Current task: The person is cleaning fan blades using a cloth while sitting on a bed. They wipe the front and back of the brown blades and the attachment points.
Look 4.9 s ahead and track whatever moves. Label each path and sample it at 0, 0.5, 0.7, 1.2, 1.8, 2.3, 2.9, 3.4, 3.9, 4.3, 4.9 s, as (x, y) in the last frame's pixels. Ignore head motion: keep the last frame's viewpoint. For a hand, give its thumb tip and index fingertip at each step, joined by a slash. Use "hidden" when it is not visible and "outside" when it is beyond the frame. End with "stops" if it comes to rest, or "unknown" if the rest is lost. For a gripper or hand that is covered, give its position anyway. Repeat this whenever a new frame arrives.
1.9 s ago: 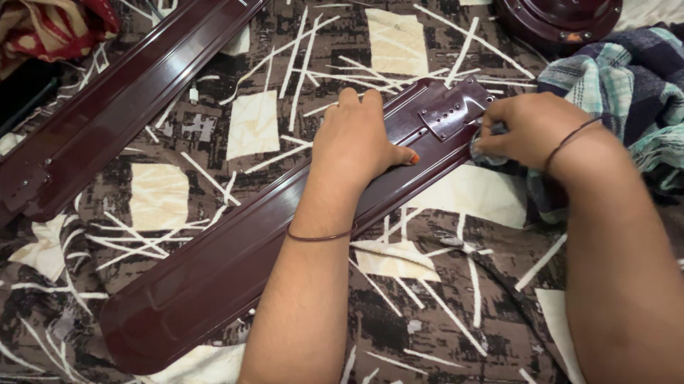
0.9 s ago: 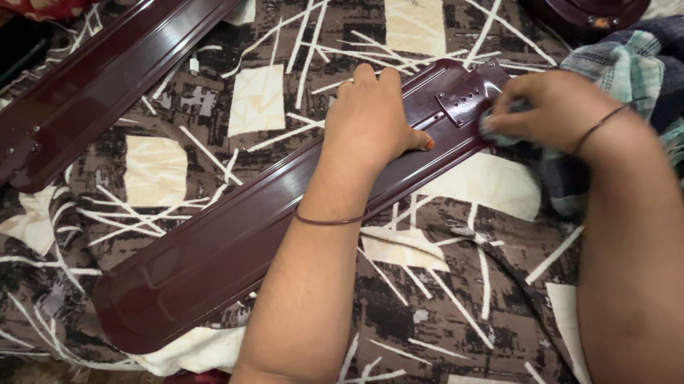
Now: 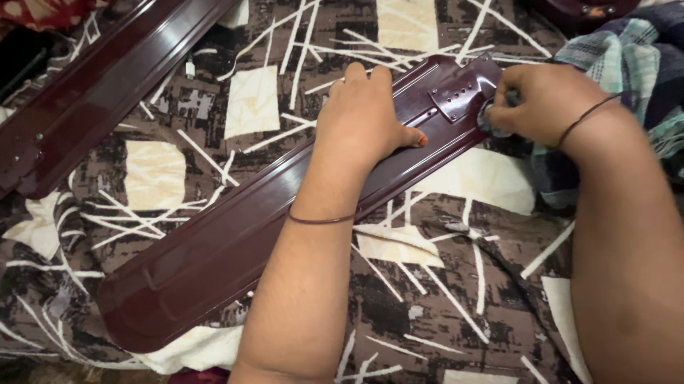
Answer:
maroon fan blade: (294, 201) (297, 198) (293, 201) (291, 205) (287, 208) (300, 193) (309, 188) stops
blue and teal plaid cloth: (618, 94) (636, 85) (637, 92) (645, 94) (653, 100) (659, 100) (647, 95) stops
left hand: (421, 144)/(381, 84) (423, 144)/(381, 86) (423, 148)/(381, 87) (425, 147)/(382, 87) (405, 131)/(367, 96) (418, 119)/(371, 100) (420, 113)/(377, 90) stops
right hand: (489, 117)/(505, 110) (531, 93)/(550, 87) (496, 116)/(501, 108) (486, 112)/(491, 106) (501, 111)/(507, 107) (441, 167)/(447, 155) (436, 169)/(443, 157) (443, 163)/(449, 151) (460, 152)/(468, 136) (498, 117)/(514, 110) (465, 139)/(472, 131)

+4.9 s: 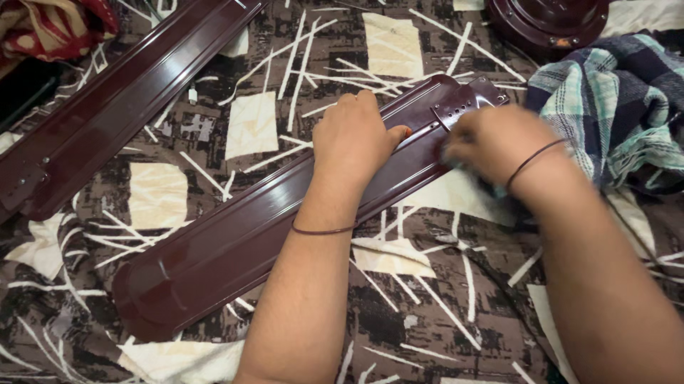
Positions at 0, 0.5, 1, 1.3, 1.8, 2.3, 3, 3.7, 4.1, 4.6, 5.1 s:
maroon fan blade: (302, 204) (304, 204) (307, 203) (308, 203) (308, 202) (309, 202) (309, 201) (309, 201) (318, 198) (312, 201) (345, 178)
blue and teal plaid cloth: (605, 113) (596, 114) (592, 110) (592, 111) (595, 111) (593, 111) (589, 114) (586, 112) (575, 122) (577, 120) (583, 113)
left hand: (408, 133)/(368, 111) (408, 135)/(367, 114) (406, 131)/(369, 113) (408, 132)/(371, 112) (410, 133)/(371, 112) (410, 133)/(371, 113) (410, 134)/(371, 113) (409, 134)/(371, 114) (402, 123)/(373, 111) (397, 156)/(364, 114) (430, 130)/(398, 90)
right hand: (448, 156)/(455, 149) (446, 151)/(455, 141) (468, 157)/(446, 133) (469, 148)/(443, 127) (473, 120)/(451, 88) (466, 127)/(437, 100) (491, 103)/(464, 76) (480, 134)/(443, 122) (454, 166)/(452, 153) (468, 145)/(470, 136) (467, 148)/(468, 144)

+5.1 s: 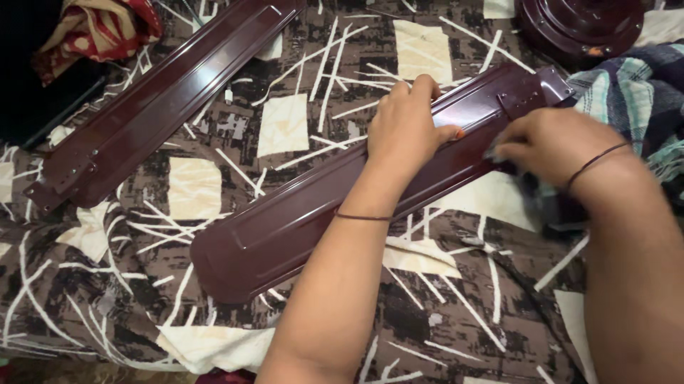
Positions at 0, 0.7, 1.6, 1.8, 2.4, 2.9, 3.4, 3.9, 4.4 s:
left hand: (462, 133)/(431, 93) (465, 135)/(435, 94) (440, 113)/(435, 97) (430, 114)/(436, 97) (433, 126)/(435, 99) (430, 119)/(434, 95) (437, 128)/(434, 98) (429, 121)/(436, 97) (432, 123)/(437, 98)
right hand: (500, 152)/(500, 149) (515, 141)/(523, 135) (491, 148)/(501, 139) (485, 149)/(494, 138) (453, 160)/(459, 148) (452, 157)/(457, 145) (450, 146)/(452, 130) (450, 152)/(449, 139) (453, 149)/(446, 135)

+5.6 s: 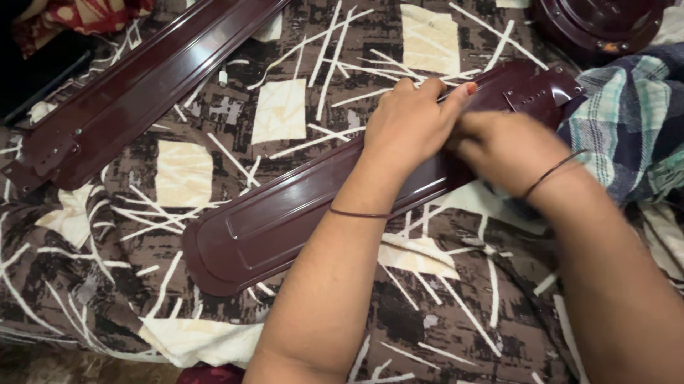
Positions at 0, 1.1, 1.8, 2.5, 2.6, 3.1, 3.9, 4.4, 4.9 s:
left hand: (471, 87)/(438, 94) (465, 86)/(428, 99) (467, 92)/(433, 96) (471, 89)/(429, 104) (472, 88)/(427, 114) (482, 98)/(435, 116) stops
right hand: (458, 147)/(448, 126) (460, 138)/(452, 119) (492, 111)/(476, 89) (527, 96)/(508, 70) (528, 100)/(511, 74) (545, 99)/(531, 76) (475, 108)/(470, 97) (513, 87)/(513, 76) (515, 87)/(515, 77)

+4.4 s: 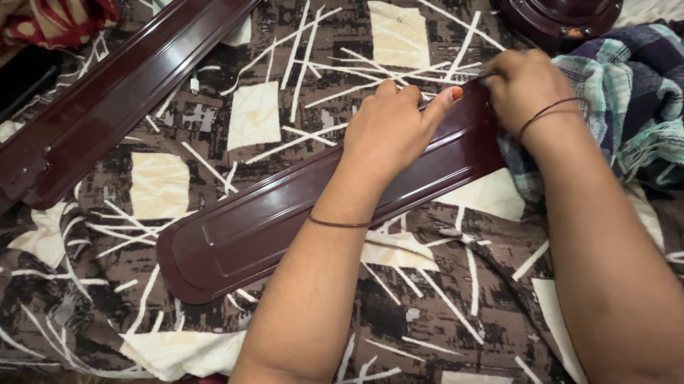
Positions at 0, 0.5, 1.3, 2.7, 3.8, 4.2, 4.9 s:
right hand: (490, 79)/(490, 68) (492, 79)/(491, 69) (483, 103)/(488, 98) (459, 120)/(458, 113) (454, 125)/(450, 116) (452, 124)/(449, 118) (469, 121)/(474, 113)

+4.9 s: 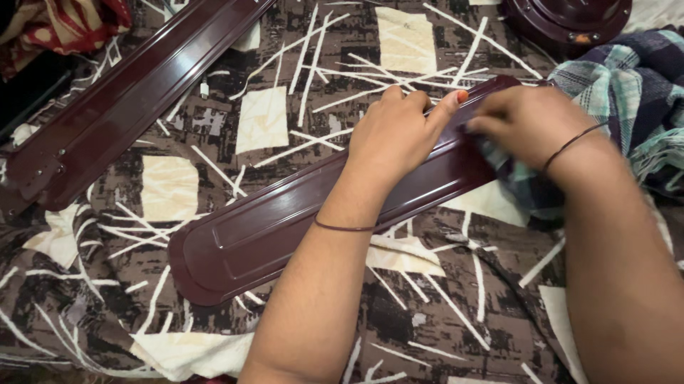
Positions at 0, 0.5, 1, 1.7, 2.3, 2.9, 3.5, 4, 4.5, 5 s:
maroon fan blade: (361, 187) (361, 187) (361, 188) (366, 186) (383, 157) stops
blue and teal plaid cloth: (613, 111) (614, 111) (616, 111) (623, 113) (625, 113) (622, 117) (631, 115) (635, 111) (625, 110) (616, 110)
left hand: (456, 96)/(423, 113) (456, 95)/(423, 112) (449, 103)/(420, 113) (411, 171)/(369, 126) (433, 138)/(402, 103) stops
right hand: (476, 127)/(481, 119) (468, 153)/(476, 140) (440, 161)/(453, 145) (463, 149)/(473, 132) (471, 160)/(482, 148) (468, 174)/(479, 163) (444, 184)/(458, 171) (446, 175)/(449, 159) (488, 154)/(499, 144) (503, 136)/(513, 128)

